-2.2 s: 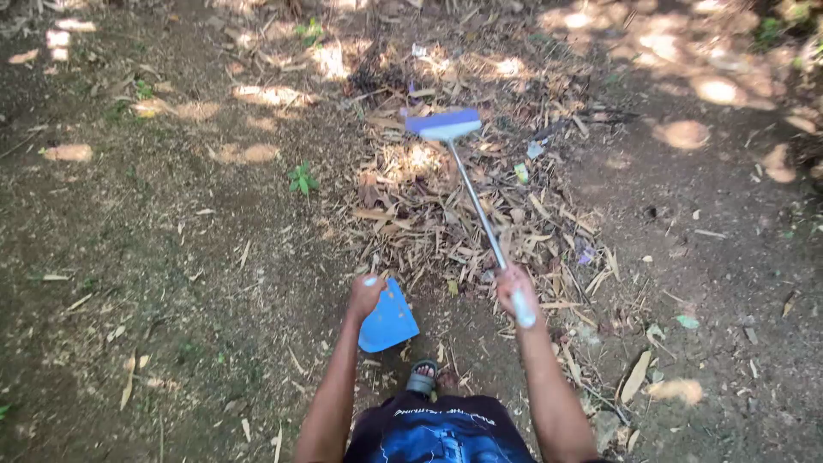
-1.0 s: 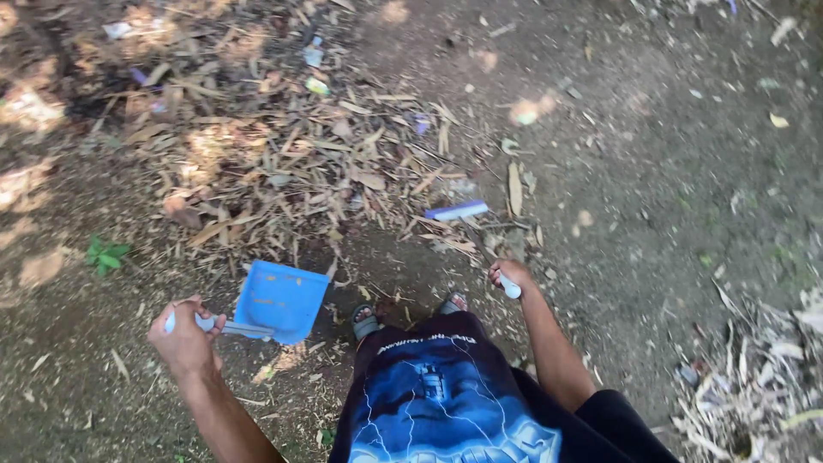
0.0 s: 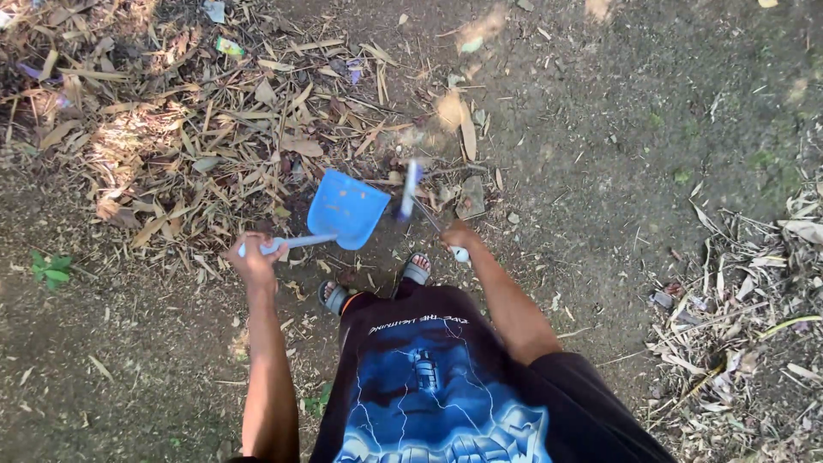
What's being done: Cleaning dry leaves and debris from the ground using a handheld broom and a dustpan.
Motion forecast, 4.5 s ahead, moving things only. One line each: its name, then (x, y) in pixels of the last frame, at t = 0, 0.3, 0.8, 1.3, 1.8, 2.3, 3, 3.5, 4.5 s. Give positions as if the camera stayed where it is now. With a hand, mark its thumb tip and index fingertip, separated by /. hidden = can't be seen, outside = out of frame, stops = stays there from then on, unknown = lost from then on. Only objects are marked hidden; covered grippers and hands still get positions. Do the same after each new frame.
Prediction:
purple and white broom with metal handle: (424, 212) (409, 140) (477, 235) (439, 234) (411, 184) (448, 125) (390, 165) (480, 203) (423, 203)
blue long-handled dustpan: (345, 213) (339, 244) (343, 191) (320, 87) (299, 192) (323, 213) (333, 206) (317, 209) (309, 203)
left hand: (255, 237)/(263, 238) (285, 224)/(291, 229) (302, 142)/(298, 143) (223, 163)/(228, 164) (225, 241)/(229, 244) (268, 230)/(272, 232) (272, 231)/(278, 234) (227, 250)/(235, 252) (255, 199)/(262, 199)
right hand: (443, 244)/(449, 249) (433, 224)/(432, 212) (504, 281)/(509, 289) (472, 285)/(475, 286) (441, 224)/(444, 217) (465, 188)/(469, 183) (422, 212)/(421, 213) (458, 233)/(461, 232) (414, 231)/(422, 234)

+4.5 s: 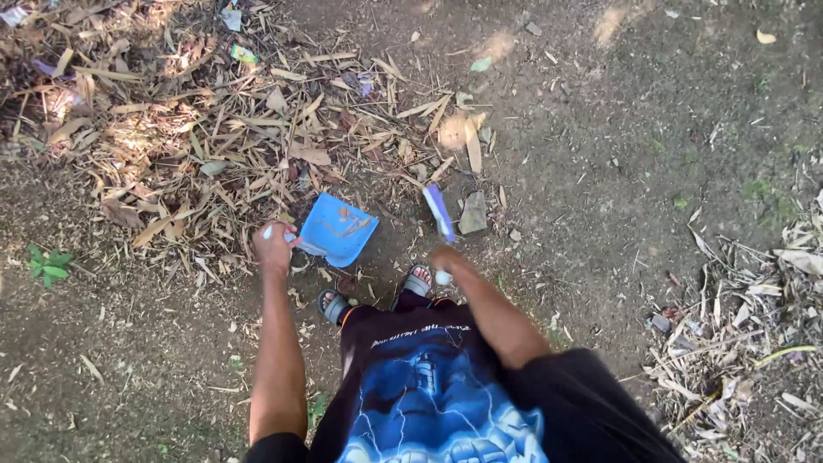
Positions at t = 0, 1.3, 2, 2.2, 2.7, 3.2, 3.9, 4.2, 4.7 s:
purple and white broom with metal handle: (441, 231) (348, 145) (346, 147) (336, 139) (383, 140) (357, 126) (340, 151) (373, 203) (357, 147)
blue long-handled dustpan: (336, 231) (303, 216) (275, 218) (272, 217) (294, 208) (299, 199) (316, 223) (315, 218) (322, 221)
left hand: (283, 226)/(290, 226) (249, 223)/(260, 228) (235, 241)/(243, 240) (244, 234)/(251, 235) (269, 235)/(275, 236) (281, 222)/(286, 221) (309, 251)/(315, 249) (308, 211)/(310, 218) (320, 229)/(327, 237)
right hand: (431, 259)/(438, 261) (402, 211)/(398, 202) (396, 181)/(397, 181) (388, 177)/(386, 177) (423, 141)/(428, 144) (417, 128)/(415, 130) (398, 163)/(394, 164) (405, 182)/(409, 186) (402, 165)/(400, 162)

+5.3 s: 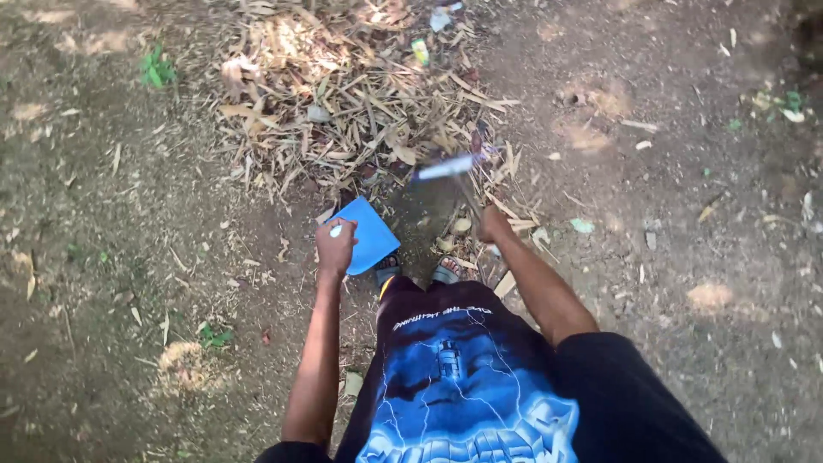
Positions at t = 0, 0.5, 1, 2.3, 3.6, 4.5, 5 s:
purple and white broom with metal handle: (464, 190) (562, 243) (538, 283) (544, 249) (574, 184) (487, 130) (460, 186)
blue long-handled dustpan: (365, 235) (448, 215) (441, 192) (432, 193) (426, 183) (431, 171) (418, 167)
left hand: (352, 219)/(355, 228) (399, 196)/(402, 206) (406, 188)/(409, 197) (392, 193)/(397, 199) (402, 183)/(407, 190) (430, 141)/(431, 151) (395, 153)/(394, 162)
right hand: (480, 230)/(487, 224) (555, 297)/(558, 296) (528, 283)/(529, 280) (548, 296)/(553, 287) (559, 257)/(557, 258) (518, 188)/(515, 185) (470, 219)/(473, 223)

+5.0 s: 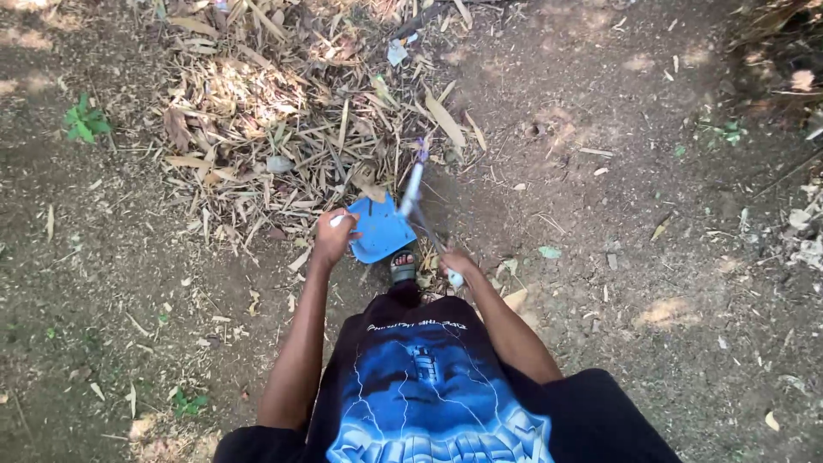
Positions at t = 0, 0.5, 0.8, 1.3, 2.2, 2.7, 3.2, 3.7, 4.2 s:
purple and white broom with metal handle: (424, 224) (391, 157) (445, 189) (501, 220) (439, 192) (544, 209) (450, 159) (565, 133) (453, 111)
blue long-handled dustpan: (379, 228) (366, 183) (375, 183) (417, 231) (367, 232) (398, 225) (447, 208) (453, 134) (392, 53)
purple plastic wrapper: (423, 150) (423, 150) (423, 150) (423, 150) (423, 150) (423, 150) (410, 114) (390, 118) (390, 118)
left hand: (354, 216)/(354, 224) (282, 195)/(288, 199) (353, 194)/(361, 196) (378, 219)/(383, 230) (362, 186)/(367, 193) (401, 189)/(398, 201) (429, 165)/(434, 173) (365, 113)/(380, 130) (313, 88)/(329, 95)
right hand: (436, 256)/(440, 261) (417, 207)/(422, 206) (475, 235)/(478, 240) (494, 261)/(494, 267) (497, 242)/(494, 250) (537, 231)/(537, 234) (501, 200)/(503, 206) (576, 170)/(576, 179) (466, 143)/(471, 146)

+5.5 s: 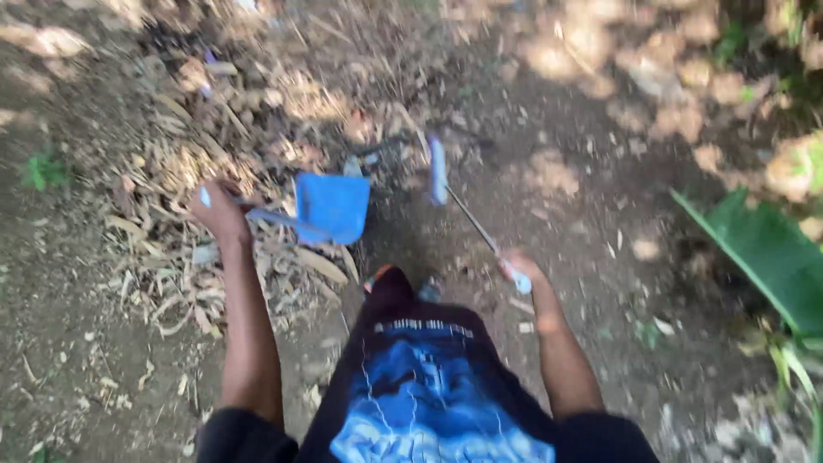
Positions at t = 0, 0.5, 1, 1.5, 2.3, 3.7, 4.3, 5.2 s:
purple and white broom with metal handle: (465, 212) (498, 195) (364, 167) (437, 114) (358, 108) (464, 3) outside outside
blue long-handled dustpan: (329, 210) (336, 157) (307, 151) (301, 135) (319, 126) outside outside outside
left hand: (207, 174)/(225, 183) (227, 158)/(242, 160) (263, 119)/(270, 125) (242, 114)/(255, 124) (253, 137)/(264, 138) outside outside outside
right hand: (495, 244)/(494, 251) (491, 221)/(491, 223) (398, 191)/(401, 196) (469, 153)/(466, 159) (437, 131)/(428, 134) (488, 43)/(490, 48) (509, 17)/(512, 22) outside

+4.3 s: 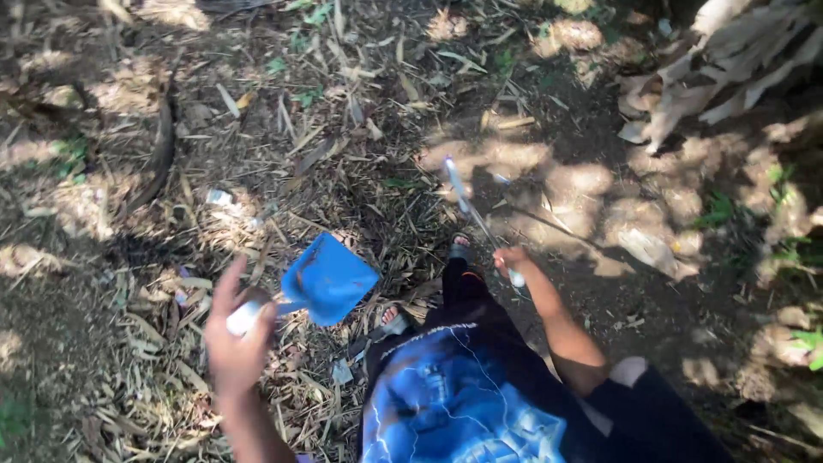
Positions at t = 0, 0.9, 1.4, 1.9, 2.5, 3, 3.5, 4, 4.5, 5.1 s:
purple and white broom with metal handle: (477, 219) (540, 137) (567, 95) (551, 23) outside outside (512, 15) (506, 63) outside (473, 20)
blue long-handled dustpan: (328, 280) outside (530, 27) (513, 45) outside outside outside (487, 27) (484, 31) (465, 37)
left hand: (274, 309)/(247, 268) (576, 42)/(559, 7) (502, 17)/(494, 23) (515, 11)/(514, 22) outside (494, 12)/(494, 21) (482, 7)/(489, 13) (465, 20)/(470, 25) (456, 31)/(460, 34) (435, 21)/(433, 35)
right hand: (493, 253)/(497, 260) (560, 165)/(563, 171) (578, 128)/(578, 135) (585, 62)/(579, 66) outside outside (557, 26)/(557, 26) (564, 41)/(560, 42) outside outside

